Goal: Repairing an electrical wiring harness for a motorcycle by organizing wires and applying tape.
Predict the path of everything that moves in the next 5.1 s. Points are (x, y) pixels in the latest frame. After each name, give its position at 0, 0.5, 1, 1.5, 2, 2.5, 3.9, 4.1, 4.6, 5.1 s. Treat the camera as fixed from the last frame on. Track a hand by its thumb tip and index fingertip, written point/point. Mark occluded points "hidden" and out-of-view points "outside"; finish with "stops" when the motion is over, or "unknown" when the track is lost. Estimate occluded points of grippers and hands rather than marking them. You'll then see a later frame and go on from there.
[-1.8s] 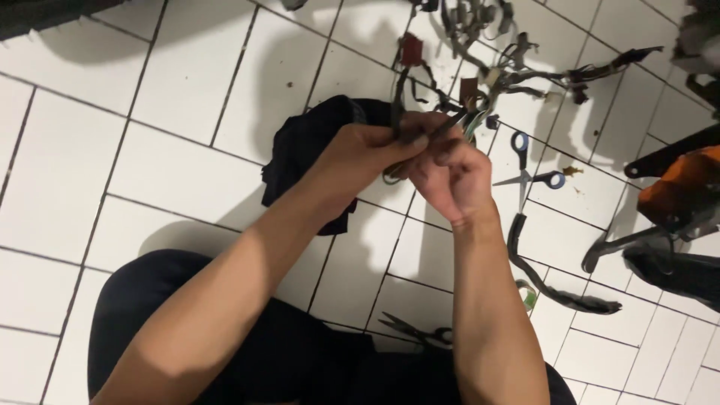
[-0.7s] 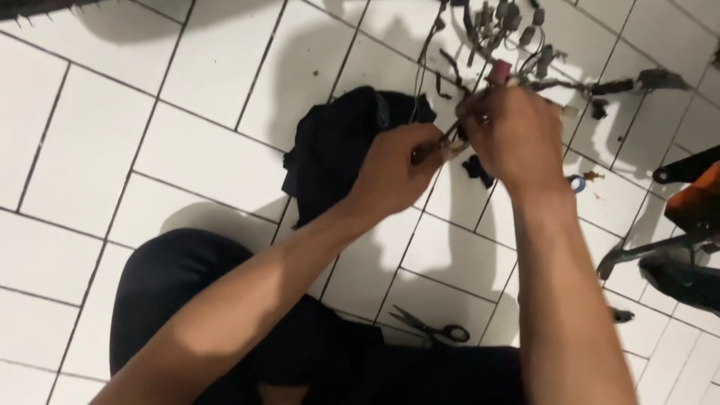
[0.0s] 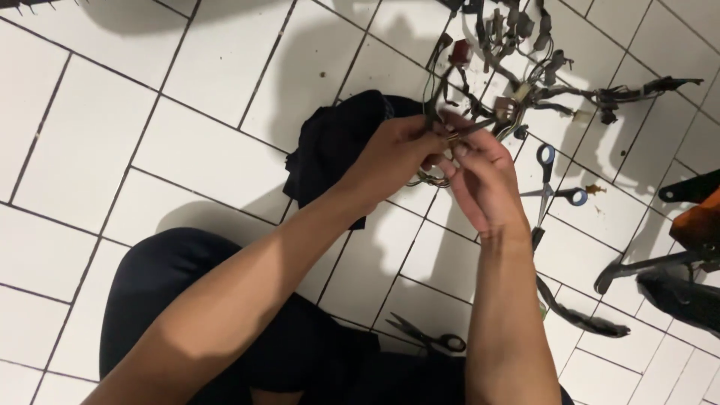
motorcycle wiring harness: (512, 96) (509, 91) (498, 85) (513, 98) (501, 89) (511, 95) stops
strip of old black tape: hidden hidden hidden hidden hidden (490, 151) hidden hidden (552, 159) (548, 155)
left hand: (447, 140)/(456, 148) (445, 146)/(440, 142) (452, 156)/(454, 149) (454, 140)/(458, 148) (455, 162)/(449, 160) (458, 143)/(453, 139) (465, 144)/(458, 152) (466, 154)/(454, 157) (468, 147)/(464, 163) (466, 144)/(461, 160)
right hand: (461, 151)/(455, 117) (482, 124)/(490, 115) (502, 93)/(475, 70) (468, 147)/(462, 140) (486, 129)/(487, 114) (493, 164)/(492, 172) (485, 140)/(490, 126) (483, 135)/(486, 139) (486, 149)/(496, 144) (492, 150)/(501, 152)

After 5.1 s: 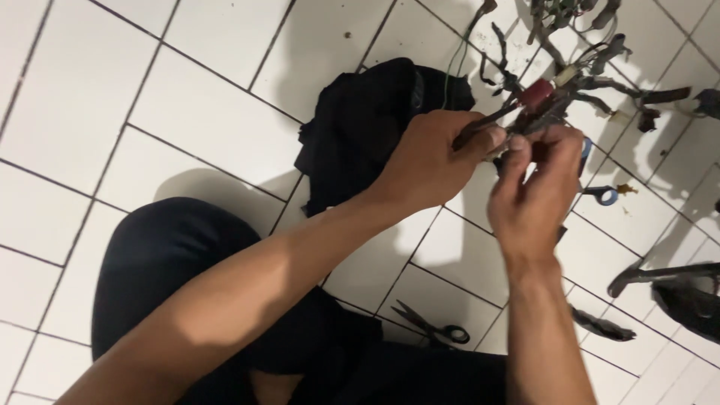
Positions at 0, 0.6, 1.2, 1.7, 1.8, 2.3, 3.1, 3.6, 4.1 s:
motorcycle wiring harness: (554, 84) (556, 86) (555, 85) (554, 82) (557, 80) (578, 69) (576, 52) (568, 70) (575, 64)
strip of old black tape: (590, 152) (585, 146) (609, 113) (554, 199) (544, 204) (538, 140) hidden hidden hidden
small black tape scrap: hidden hidden hidden hidden hidden hidden hidden (540, 131) (576, 134)
left hand: (502, 132)/(491, 149) (509, 133)/(509, 144) (517, 166)/(506, 177) (498, 134)/(495, 141) (493, 123)/(495, 121) (504, 77)/(519, 52) (504, 86)/(517, 70) (526, 149)/(529, 139) (505, 108)/(514, 127)
right hand: (526, 141)/(536, 144) (568, 141)/(553, 146) (587, 110)/(563, 118) (588, 152)/(550, 191) (564, 165)/(540, 194) (541, 147)/(540, 138) (557, 142)/(557, 126) (539, 146)/(536, 143) (585, 142)/(582, 147)

